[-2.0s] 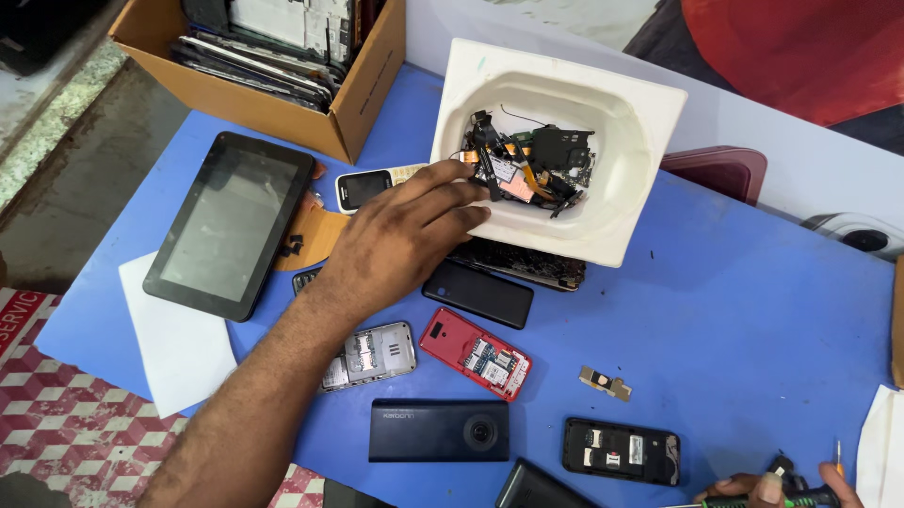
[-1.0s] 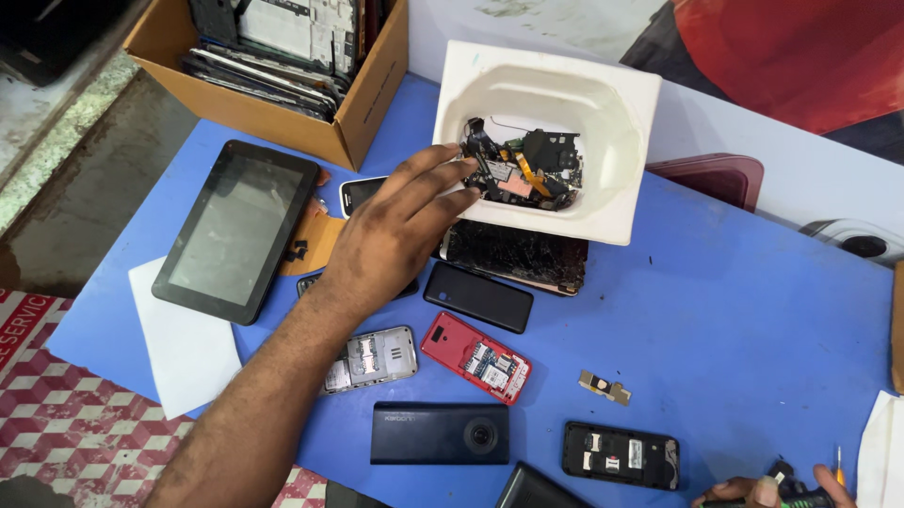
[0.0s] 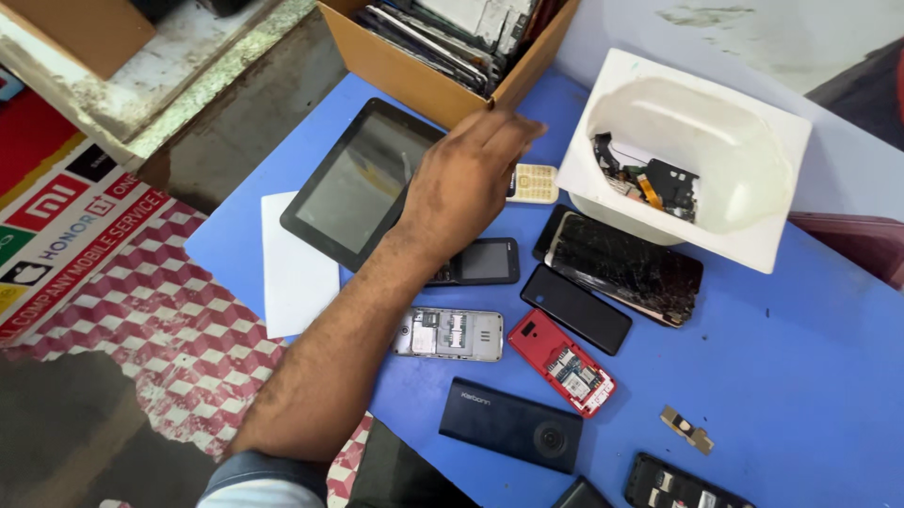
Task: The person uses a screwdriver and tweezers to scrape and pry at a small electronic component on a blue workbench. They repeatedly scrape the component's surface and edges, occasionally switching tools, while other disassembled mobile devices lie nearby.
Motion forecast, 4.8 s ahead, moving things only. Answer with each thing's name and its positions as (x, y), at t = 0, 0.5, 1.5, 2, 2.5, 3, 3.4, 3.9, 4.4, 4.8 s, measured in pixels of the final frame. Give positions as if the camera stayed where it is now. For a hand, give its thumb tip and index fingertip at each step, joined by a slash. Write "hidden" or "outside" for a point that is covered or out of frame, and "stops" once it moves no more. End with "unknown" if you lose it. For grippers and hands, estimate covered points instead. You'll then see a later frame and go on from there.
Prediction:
white and yellow keypad phone: (525, 183) (571, 170) (552, 192) (556, 177) (555, 175) (553, 164) (526, 161) stops
left hand: (520, 155)/(538, 127) (552, 206)/(567, 143) (536, 212)/(552, 163) (549, 200)/(551, 159) (550, 202)/(556, 159) (551, 190)/(558, 154) (547, 212)/(547, 168) (639, 439)/(658, 424) (645, 447)/(644, 446) (645, 442)/(661, 434)

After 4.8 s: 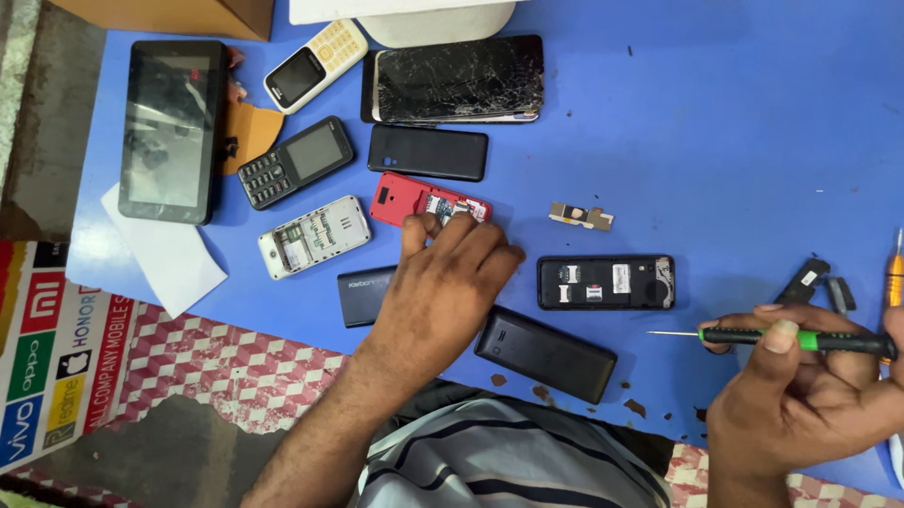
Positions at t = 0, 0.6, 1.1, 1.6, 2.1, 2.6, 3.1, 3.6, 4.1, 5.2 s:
green and black screwdriver: (774, 337) (769, 338) (761, 346) (769, 357) (884, 423) (892, 429) (900, 438) (894, 433) (903, 437) outside
left hand: (497, 276)/(510, 261) (501, 288)/(498, 291) (541, 250)/(550, 242) (545, 261)/(549, 261) (551, 254)/(558, 251) (741, 255)/(754, 246) (795, 271)/(806, 265) (789, 269)/(828, 259) (823, 289)/(821, 288) (805, 274)/(809, 268)
right hand: (781, 343)/(879, 327) (775, 347)/(878, 331) (767, 343)/(867, 333) (779, 349)/(872, 353) outside outside outside outside outside outside

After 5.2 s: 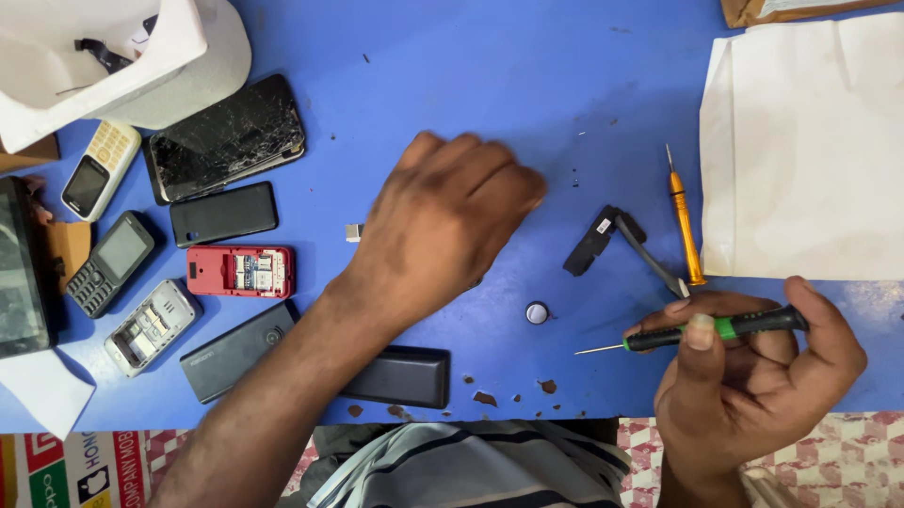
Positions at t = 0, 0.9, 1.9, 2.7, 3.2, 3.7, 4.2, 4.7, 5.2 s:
green and black screwdriver: (695, 333) (681, 309) (472, 394) (462, 410) (485, 395) (506, 377) (506, 390) (449, 391) (477, 420)
small black speaker module: (592, 241) (538, 241) (412, 392) (427, 370) (481, 358) (513, 352) (511, 351) (414, 364) (396, 375)
black phone back cover with speaker slots: (395, 377) (395, 377) (395, 377) (395, 377) (369, 364) (354, 348) (339, 303) (321, 307) (321, 307)
black phone with exposed SIM slots: (449, 280) (449, 280) (449, 280) (449, 280) (449, 280) (449, 280) (388, 235) (322, 244) (322, 244)
small flat metal shield plate: (356, 231) (356, 231) (356, 231) (356, 231) (356, 231) (356, 231) (314, 216) (280, 224) (280, 224)
left hand: (530, 207)/(529, 199) (511, 266)/(501, 244) (285, 413)/(269, 389) (326, 387)/(328, 335) (287, 406)/(261, 351) (289, 384)/(254, 332) (293, 346)/(256, 301) (311, 401)/(306, 342) (327, 399)/(341, 354)
right hand: (702, 318)/(785, 300) (686, 296)/(772, 273) (432, 391)/(434, 374) (424, 395)/(433, 369) (446, 380)/(455, 352) (477, 376)/(479, 355) (471, 373)/(480, 359) (416, 390)/(424, 364) (499, 408)/(470, 387)

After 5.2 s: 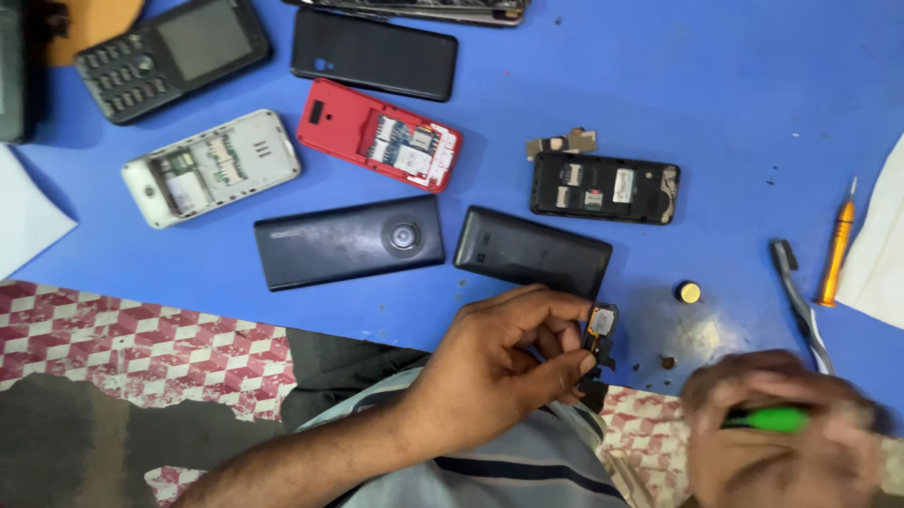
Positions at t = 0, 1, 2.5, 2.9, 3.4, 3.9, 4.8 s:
green and black screwdriver: (770, 419) (676, 447) (668, 413) (654, 399) (643, 389) (655, 393) (652, 374)
small black speaker module: (599, 343) (623, 337) (619, 330) (612, 324) (609, 323) (609, 320) (610, 312)
left hand: (584, 362)/(597, 317) (598, 345)/(620, 288) (599, 329)/(616, 286) (591, 323)/(609, 282) (591, 321)/(603, 288) (585, 319)/(601, 286) (580, 312)/(594, 279)
right hand: (824, 418)/(754, 386) (744, 455)/(761, 424) (670, 461)/(690, 433) (663, 437)/(680, 427) (643, 467)/(663, 431) (653, 439)/(666, 431) (691, 457)/(675, 425)

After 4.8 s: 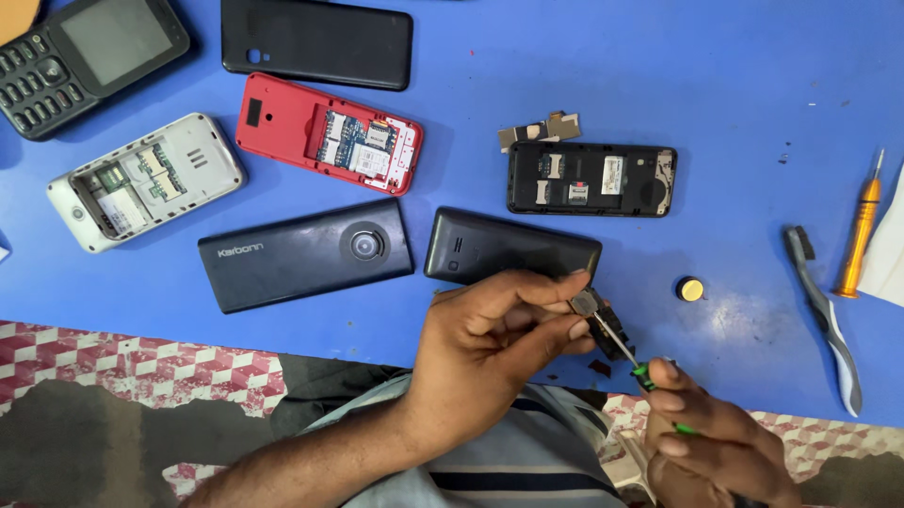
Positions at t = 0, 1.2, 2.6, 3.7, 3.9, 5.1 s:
green and black screwdriver: (650, 384) (723, 373) (643, 373) (642, 372) (642, 376) (634, 370)
left hand: (565, 323)/(580, 286) (586, 330)/(623, 296) (592, 342)/(609, 267) (596, 342)/(610, 273) (595, 339)/(606, 273) (590, 331)/(596, 276)
right hand: (692, 477)/(674, 440) (715, 400)/(725, 391) (650, 396)/(664, 382) (662, 422)/(669, 385) (655, 422)/(662, 376) (651, 406)/(659, 364)

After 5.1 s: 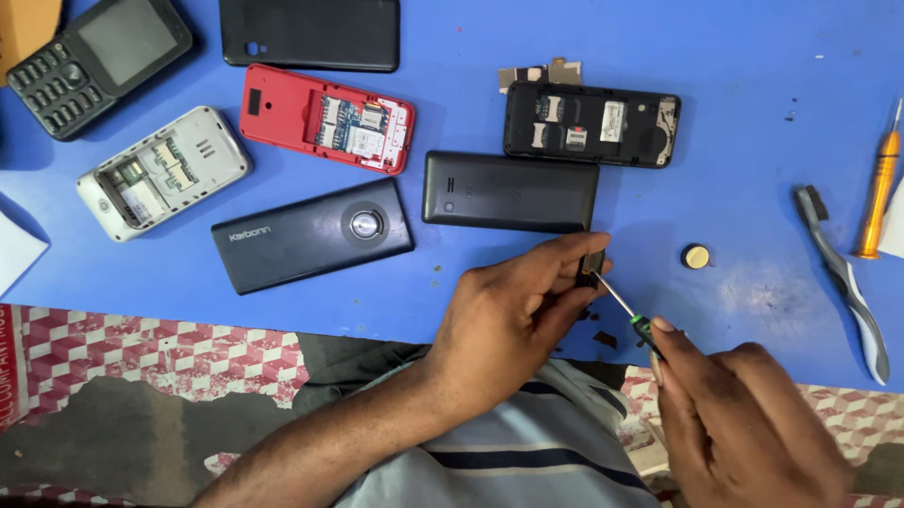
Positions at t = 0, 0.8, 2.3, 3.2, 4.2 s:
green and black screwdriver: (646, 333) (725, 374) (710, 289) (695, 299) (714, 291)
small black speaker module: (590, 272) (586, 295) (602, 301) (600, 302) (616, 296)
left hand: (594, 293)/(597, 237) (574, 316)/(569, 261) (594, 326)/(601, 269) (592, 323)/(600, 269) (593, 318)/(600, 272)
right hand: (665, 369)/(670, 325) (693, 375)/(711, 339) (634, 303)/(675, 305) (623, 304)/(661, 308) (637, 307)/(685, 306)

